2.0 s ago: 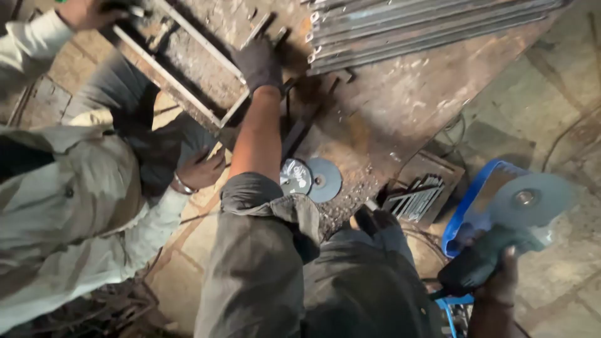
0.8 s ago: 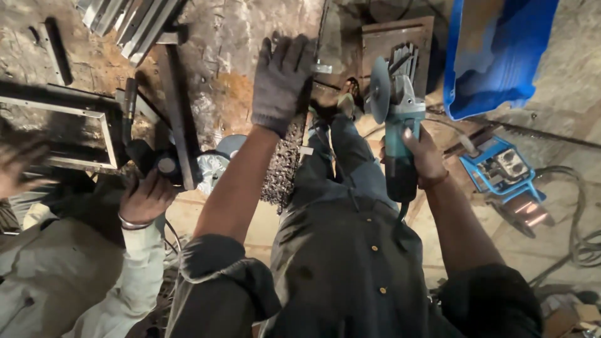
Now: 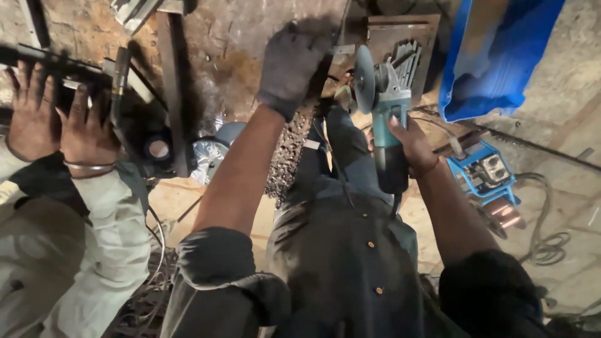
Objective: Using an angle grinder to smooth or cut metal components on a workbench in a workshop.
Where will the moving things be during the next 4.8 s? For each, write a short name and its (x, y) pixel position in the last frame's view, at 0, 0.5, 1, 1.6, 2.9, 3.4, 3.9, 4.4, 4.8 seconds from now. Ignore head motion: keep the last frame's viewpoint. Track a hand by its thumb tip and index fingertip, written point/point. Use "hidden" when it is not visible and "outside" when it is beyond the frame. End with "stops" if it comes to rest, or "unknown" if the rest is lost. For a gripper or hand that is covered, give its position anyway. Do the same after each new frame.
teal angle grinder: (389, 116) (384, 112) (384, 112) (383, 105) (381, 94) (384, 96) (432, 110) (441, 93) (426, 83)
short square metal tube with holes: (336, 50) (334, 53) (335, 49) (336, 44) (329, 38) (312, 31) (287, 20) (202, 102) (175, 146)
left hand: (315, 54)/(321, 46) (321, 54)/(328, 42) (321, 49)/(326, 42) (320, 45)/(326, 37) (319, 42)/(317, 40) (316, 39)/(323, 31) (281, 46)/(286, 21) (195, 125)/(203, 80) (165, 171)/(165, 116)
right hand: (391, 116)/(377, 119) (385, 114)/(372, 116) (383, 113)/(376, 113) (381, 105)/(373, 108) (380, 101)/(372, 101) (381, 100)/(376, 106) (441, 124)/(416, 110) (464, 103)/(429, 86) (448, 87)/(412, 73)

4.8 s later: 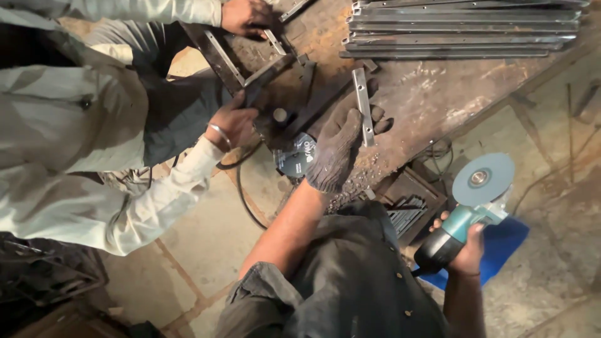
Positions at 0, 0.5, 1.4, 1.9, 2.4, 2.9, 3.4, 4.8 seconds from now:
teal angle grinder: (466, 216) (466, 208) (478, 208) (490, 214) (494, 218) (498, 218) (499, 213) (499, 196)
short square metal tube with holes: (363, 106) (350, 123) (376, 152) (381, 156) (395, 162) (386, 160) (379, 164) (353, 138)
left hand: (354, 111)/(368, 90) (355, 122)/(360, 117) (378, 147)/(378, 141) (376, 150)/(377, 142) (394, 153)/(385, 145) (393, 147)/(386, 138) (384, 150)/(378, 140) (359, 149)/(356, 127)
right hand: (482, 226)/(457, 205) (481, 220)/(457, 199) (500, 216)/(469, 199) (514, 226)/(481, 207) (517, 231)/(484, 209) (520, 231)/(489, 211) (525, 226)/(488, 209) (527, 208)/(489, 192)

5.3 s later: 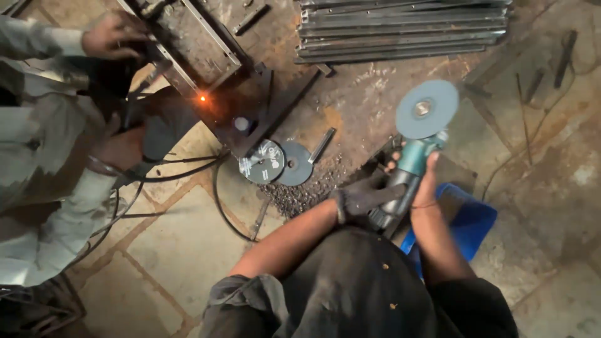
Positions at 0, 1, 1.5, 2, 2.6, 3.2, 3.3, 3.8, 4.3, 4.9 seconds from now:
teal angle grinder: (416, 152) (371, 101) (365, 100) (368, 95) (372, 100) (377, 99) (377, 98) stops
left hand: (402, 192)/(399, 182) (368, 140)/(349, 131) (354, 148)/(344, 144) (346, 145)/(341, 136) (355, 154)/(345, 146) (356, 151)/(349, 139) (358, 151)/(350, 142) (355, 148)/(350, 139) stops
right hand: (441, 154)/(406, 142) (365, 123)/(372, 114) (361, 123)/(379, 112) (365, 117)/(383, 105) (370, 121)/(388, 107) (372, 123)/(390, 110) (372, 121)/(391, 110) (372, 120)/(389, 110) (373, 120)/(387, 112) (374, 118)/(387, 115)

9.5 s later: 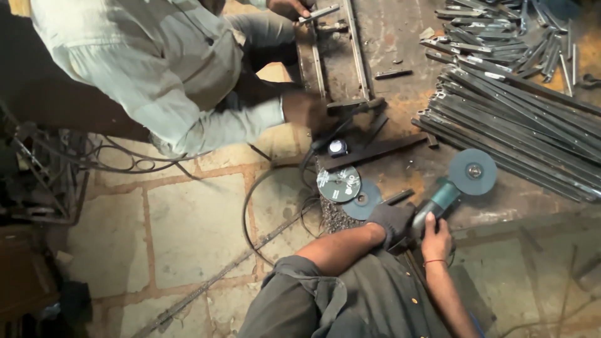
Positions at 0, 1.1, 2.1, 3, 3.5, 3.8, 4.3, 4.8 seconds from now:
teal angle grinder: (447, 193) (445, 194) (446, 195) (444, 192) (392, 181) (360, 177) (354, 170) (348, 143)
left hand: (414, 235)/(408, 214) (410, 223)/(407, 212) (413, 230)/(406, 214) (423, 234)/(412, 219) (398, 213)/(385, 207) (377, 203)/(369, 188) (369, 194)/(359, 182) (348, 184)/(359, 181)
right hand: (429, 215)/(436, 217) (429, 215)/(439, 218) (429, 215)/(437, 218) (415, 206)/(430, 210) (378, 214)/(394, 208) (366, 213)/(380, 193) (366, 220)/(378, 193) (388, 226)/(390, 212)

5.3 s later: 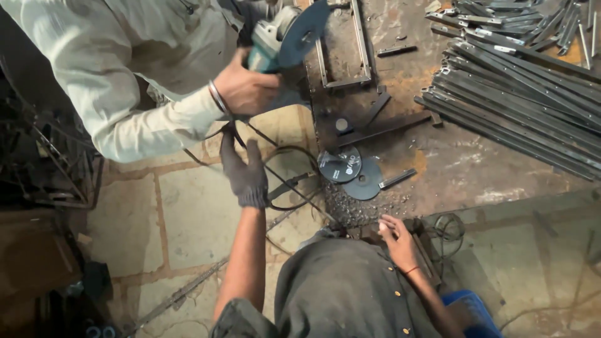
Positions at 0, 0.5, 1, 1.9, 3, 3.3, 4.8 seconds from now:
left hand: (256, 141)/(233, 128) (286, 236)/(284, 229) (281, 259)/(277, 257) (286, 249)/(281, 246) (320, 223)/(318, 218) (294, 235)/(289, 232) (289, 243)/(285, 240)
right hand: (382, 227)/(384, 217) (389, 252)/(388, 245) (372, 272)/(369, 273) stops

